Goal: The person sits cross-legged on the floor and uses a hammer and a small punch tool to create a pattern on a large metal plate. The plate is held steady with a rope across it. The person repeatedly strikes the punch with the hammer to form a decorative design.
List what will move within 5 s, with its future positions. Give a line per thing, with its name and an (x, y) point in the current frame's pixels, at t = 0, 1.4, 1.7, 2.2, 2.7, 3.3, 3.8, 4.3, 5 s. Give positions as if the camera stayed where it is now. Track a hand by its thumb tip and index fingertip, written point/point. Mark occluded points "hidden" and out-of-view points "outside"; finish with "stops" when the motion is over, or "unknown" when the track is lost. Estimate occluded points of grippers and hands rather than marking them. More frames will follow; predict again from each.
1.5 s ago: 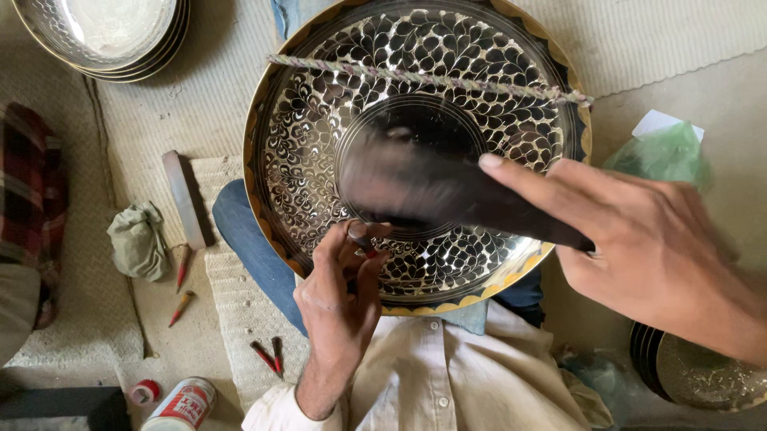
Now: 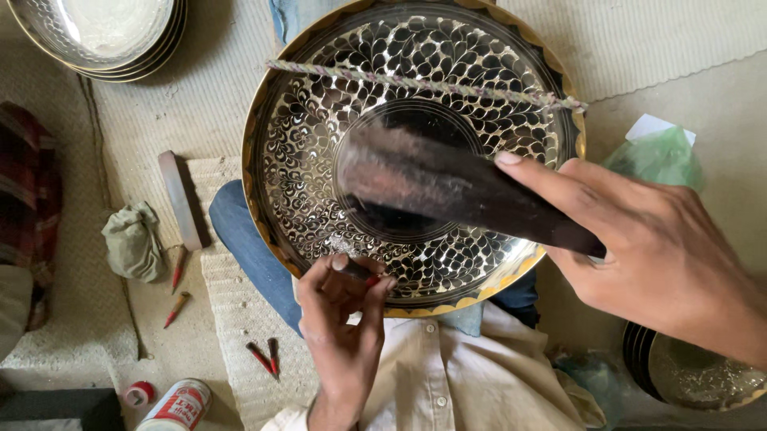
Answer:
dark wooden mallet stick: (497, 201) (494, 216) (474, 212) (483, 224) (473, 214) (488, 226) (510, 191) (496, 226) (494, 206)
small metal punch with red band: (358, 273) (374, 272) (369, 264) (375, 274) (370, 268) (364, 265) (378, 253) stops
left hand: (382, 283)/(341, 258) (384, 275)/(346, 248) (386, 276)/(352, 248) (385, 277)/(352, 253) (383, 280)/(350, 250) (382, 275)/(345, 245) (386, 271)/(359, 233) stops
right hand: (552, 238)/(514, 156) (552, 230)/(457, 175) (550, 230)/(452, 176) (554, 226)/(449, 177) (558, 230)/(451, 183) (545, 238)/(452, 184) (544, 268)/(540, 167) (572, 260)/(497, 196) (573, 252)/(499, 178)

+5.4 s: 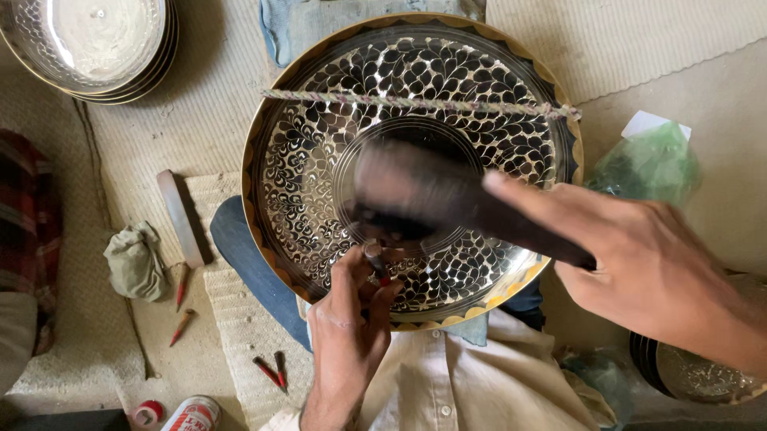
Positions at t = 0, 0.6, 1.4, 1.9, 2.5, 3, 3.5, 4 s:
dark wooden mallet stick: (494, 213) (495, 234) (496, 223) (572, 220) (519, 229) (508, 253) (516, 232) (512, 239)
small metal punch with red band: (380, 266) (382, 273) (374, 265) (399, 265) stops
left hand: (388, 284)/(361, 246) (384, 284)/(365, 245) (388, 276)/(367, 241) (397, 281)/(402, 241) (399, 279)/(396, 235) (399, 281)/(401, 239) stops
right hand: (561, 251)/(494, 181) (568, 255)/(496, 191) (573, 271)/(509, 191) (576, 298)/(614, 225) (563, 293)/(531, 219) (571, 295)/(524, 230) (569, 290)/(538, 214) (575, 290)/(533, 220)

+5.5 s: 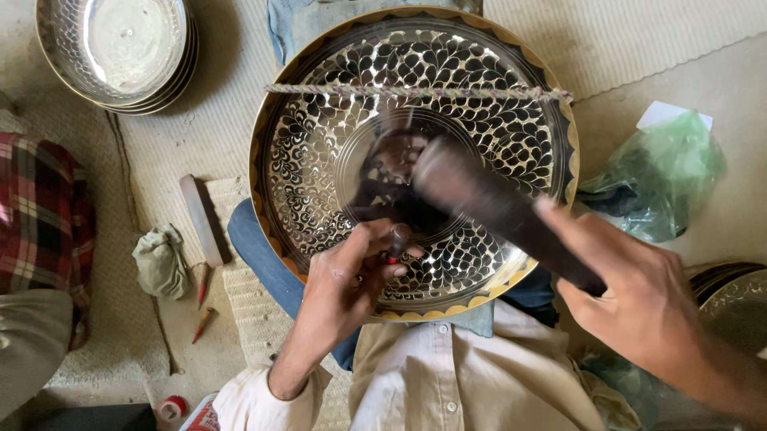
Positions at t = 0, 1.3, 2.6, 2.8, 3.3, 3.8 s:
dark wooden mallet stick: (513, 218) (513, 227) (605, 282) (608, 250) (518, 217) (501, 248)
left hand: (392, 262)/(397, 228) (393, 262)/(395, 232) (389, 270)/(388, 227) (389, 273)/(398, 231) (381, 273)/(395, 228) (381, 273)/(399, 230)
right hand: (560, 279)/(537, 206) (571, 272)/(533, 206) (530, 286)/(564, 259) (544, 290)/(572, 270) (549, 299)/(550, 230) (559, 299)/(531, 218)

